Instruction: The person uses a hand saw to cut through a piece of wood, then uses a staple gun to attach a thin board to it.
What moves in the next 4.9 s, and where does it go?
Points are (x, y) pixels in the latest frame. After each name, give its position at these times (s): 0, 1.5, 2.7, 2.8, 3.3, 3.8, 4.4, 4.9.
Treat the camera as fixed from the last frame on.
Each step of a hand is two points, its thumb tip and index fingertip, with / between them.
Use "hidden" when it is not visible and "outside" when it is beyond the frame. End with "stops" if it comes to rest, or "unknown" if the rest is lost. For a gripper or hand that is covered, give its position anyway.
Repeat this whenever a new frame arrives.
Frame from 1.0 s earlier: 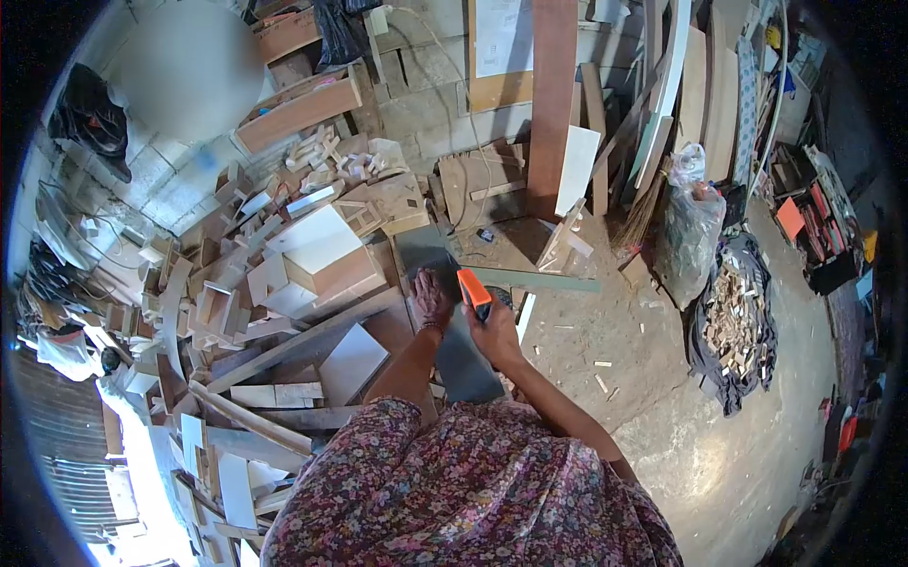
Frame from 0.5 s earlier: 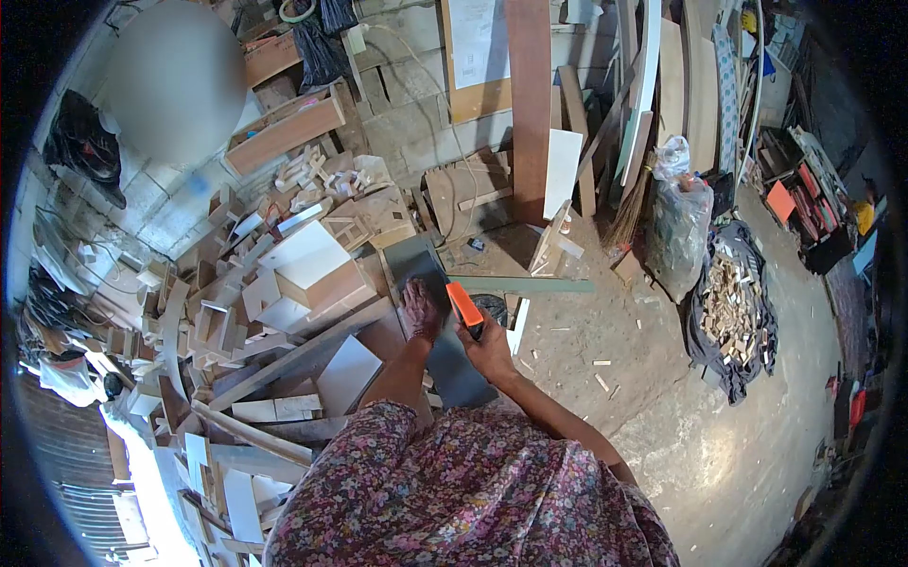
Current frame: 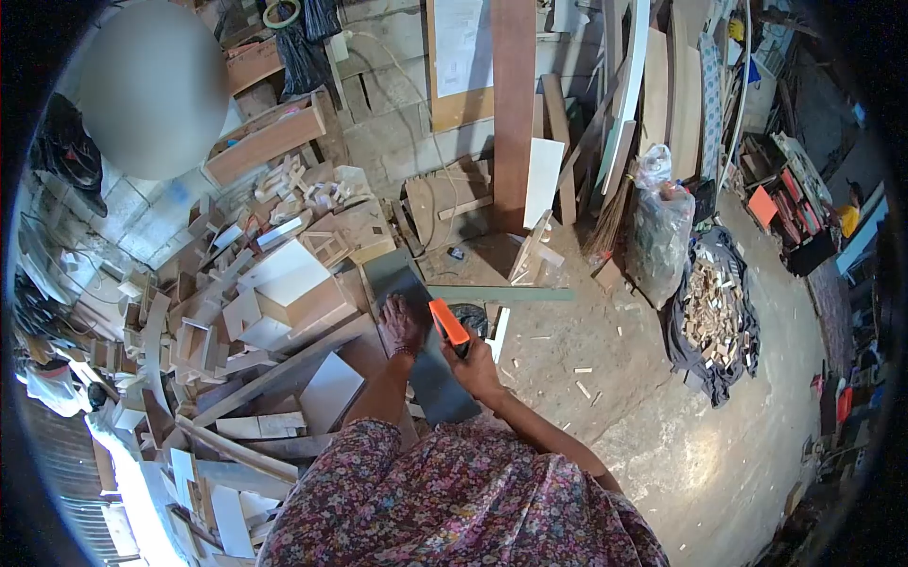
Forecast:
hand saw with orange handle: (447, 322) (444, 325) (442, 332) (445, 330) (439, 330) (436, 310) (444, 342) (430, 318)
right hand: (443, 345)/(453, 336) (437, 349)/(447, 344) (434, 351)/(446, 343) (435, 350)/(447, 343) (429, 350)/(443, 346) (430, 318)/(439, 312) (435, 365)/(449, 357) (422, 334)/(433, 326)

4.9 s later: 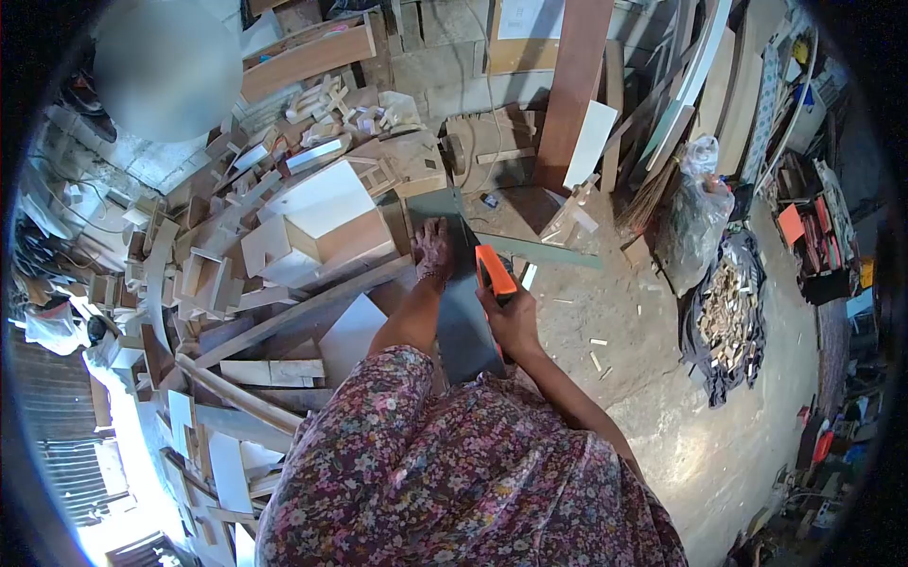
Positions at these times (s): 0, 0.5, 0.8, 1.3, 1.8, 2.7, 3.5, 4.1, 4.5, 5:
hand saw with orange handle: (492, 271) (493, 265) (510, 292) (492, 279) (496, 269) (497, 284) (493, 282) (498, 277) (500, 281) (495, 268)
left hand: (444, 243)/(443, 220) (444, 238)/(442, 218) (442, 238)/(441, 220) (450, 250)/(441, 226) (447, 248)/(443, 227) (447, 252)/(442, 229) (450, 251)/(441, 226) (450, 260)/(443, 235) (457, 258)/(442, 236) (457, 263)/(443, 238)
right hand: (482, 288)/(493, 281) (483, 282)/(493, 274) (497, 319)/(510, 308) (480, 302)/(493, 292) (488, 289)/(497, 277) (488, 309)/(498, 298) (484, 309)/(491, 300) (490, 297)/(499, 286) (494, 303)/(502, 291) (490, 289)/(499, 278)

